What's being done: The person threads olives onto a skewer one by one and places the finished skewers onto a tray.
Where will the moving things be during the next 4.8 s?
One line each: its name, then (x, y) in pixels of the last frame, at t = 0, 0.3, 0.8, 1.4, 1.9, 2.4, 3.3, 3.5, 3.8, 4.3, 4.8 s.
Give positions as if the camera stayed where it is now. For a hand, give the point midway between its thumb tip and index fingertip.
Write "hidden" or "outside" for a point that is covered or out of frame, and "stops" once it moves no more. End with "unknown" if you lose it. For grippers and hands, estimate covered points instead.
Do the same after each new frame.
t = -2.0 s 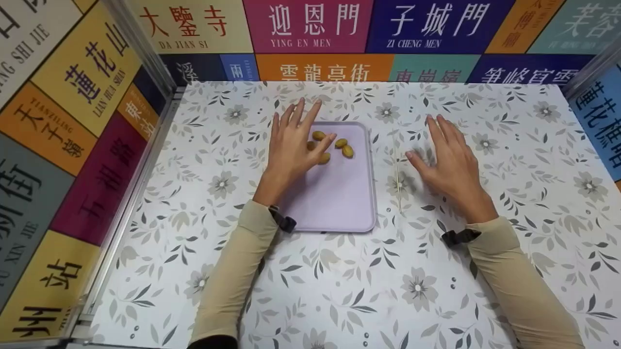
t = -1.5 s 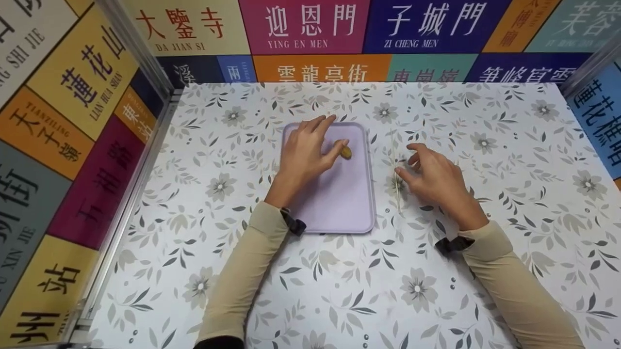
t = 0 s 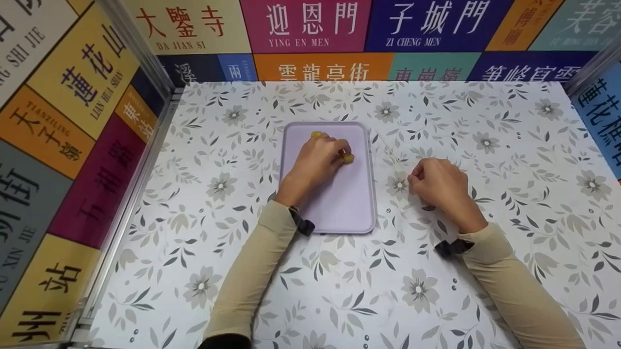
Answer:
thin wooden skewer: (401, 169) (394, 160) (392, 161) (384, 153) (375, 141) (373, 142) (372, 143) (371, 143) (368, 142) (366, 140) (360, 141)
green olive: (348, 158) (348, 159) (347, 144) (343, 124) (335, 122) (334, 120) (336, 124) stops
left hand: (354, 152) (354, 153) (353, 142) (346, 120) (340, 114) (339, 112) (341, 116) (345, 118) stops
right hand: (419, 174) (422, 173) (423, 168) (415, 160) (408, 154) (405, 156) (405, 156) (404, 156) (402, 158) (401, 158) (396, 159)

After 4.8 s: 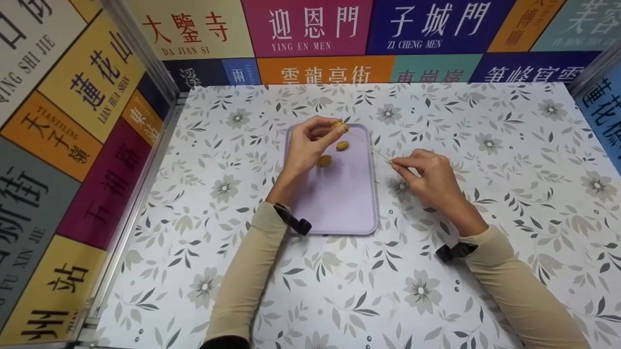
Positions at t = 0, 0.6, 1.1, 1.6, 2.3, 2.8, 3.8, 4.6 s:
green olive: (341, 127) (346, 132) (345, 131) (327, 119) (321, 116) (324, 117) (332, 122) (337, 127)
left hand: (348, 123) (353, 129) (351, 124) (332, 113) (325, 108) (330, 111) (339, 118) (344, 124)

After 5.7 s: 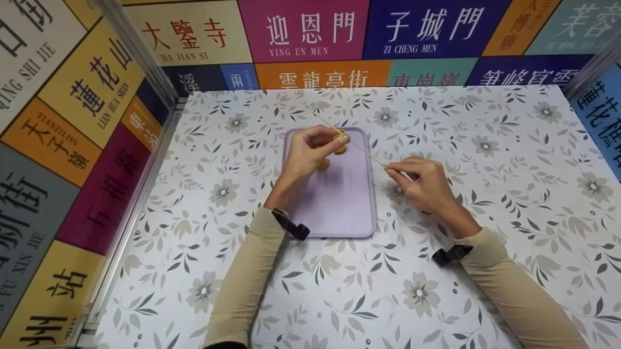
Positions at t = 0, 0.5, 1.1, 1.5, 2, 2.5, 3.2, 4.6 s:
green olive: (342, 137) (346, 140) (350, 144) (354, 146) (358, 150) (363, 153) (369, 161) (372, 156)
left hand: (350, 134) (354, 137) (358, 141) (362, 144) (366, 146) (370, 151) (377, 158) (332, 150)

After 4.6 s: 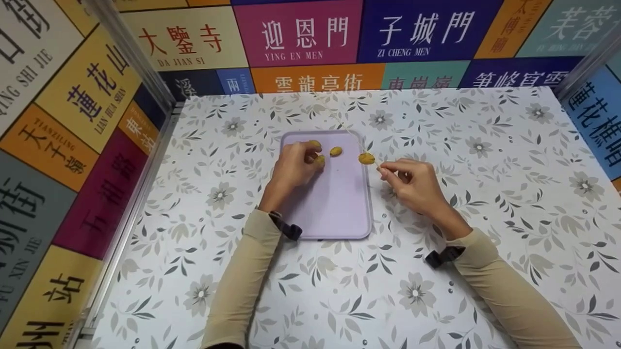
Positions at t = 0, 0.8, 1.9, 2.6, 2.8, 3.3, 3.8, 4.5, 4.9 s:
thin wooden skewer: (347, 139) (337, 144) (332, 147) (332, 147) (332, 147) (335, 144) stops
green olive: (367, 158) (362, 166) stops
green olive: (319, 161) (302, 125) (290, 115) (296, 119) (297, 117) (299, 117) (301, 118) (309, 116) (311, 114)
left hand: (327, 152) (308, 116) (299, 110) (304, 115) (305, 113) (302, 112) (305, 112) (313, 111) (314, 111)
right hand: (385, 167) (382, 171) (379, 175) stops

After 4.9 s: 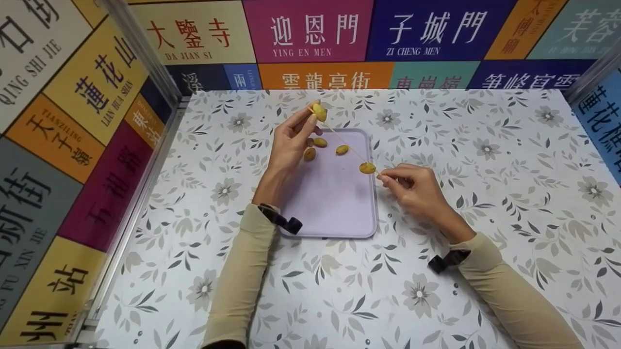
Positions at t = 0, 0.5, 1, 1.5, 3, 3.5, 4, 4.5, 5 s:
thin wooden skewer: (344, 141) (344, 142) (345, 143) (347, 141) (356, 142) (357, 144) (360, 145) (361, 148) (364, 149)
green olive: (319, 111) (320, 115) (325, 118) (329, 119) (345, 128) (350, 131) (355, 136) (358, 140) (363, 143)
left hand: (322, 108) (325, 109) (329, 112) (334, 114) (349, 126) (354, 130) (359, 133) (363, 137) (367, 143)

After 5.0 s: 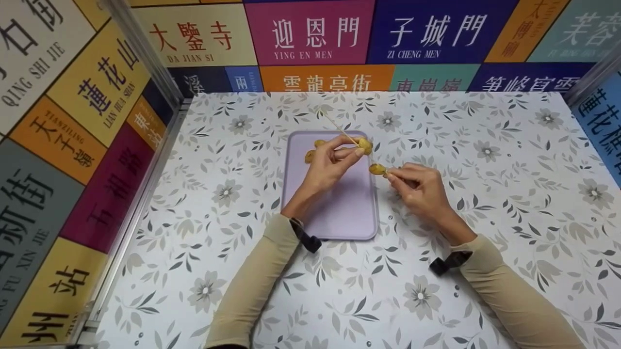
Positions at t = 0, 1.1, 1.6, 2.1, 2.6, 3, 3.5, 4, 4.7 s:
thin wooden skewer: (365, 151) (364, 153) (364, 158) (366, 151) (365, 154) (356, 151) (341, 151) stops
green olive: (377, 170) (373, 170) (369, 175) (371, 170) (369, 174) (368, 177) stops
green olive: (364, 145) (363, 147) (362, 152) (365, 146) (364, 150) (359, 155) (354, 157) stops
green olive: (310, 156) hidden hidden hidden (313, 158) (309, 147) (307, 126) (299, 120) (303, 118)
left hand: (368, 145) (367, 145) (367, 149) (332, 132) (321, 146) (319, 137) (311, 117) (304, 112) (307, 111)
right hand: (393, 171) (388, 175) (383, 181) (386, 177) (384, 181) stops

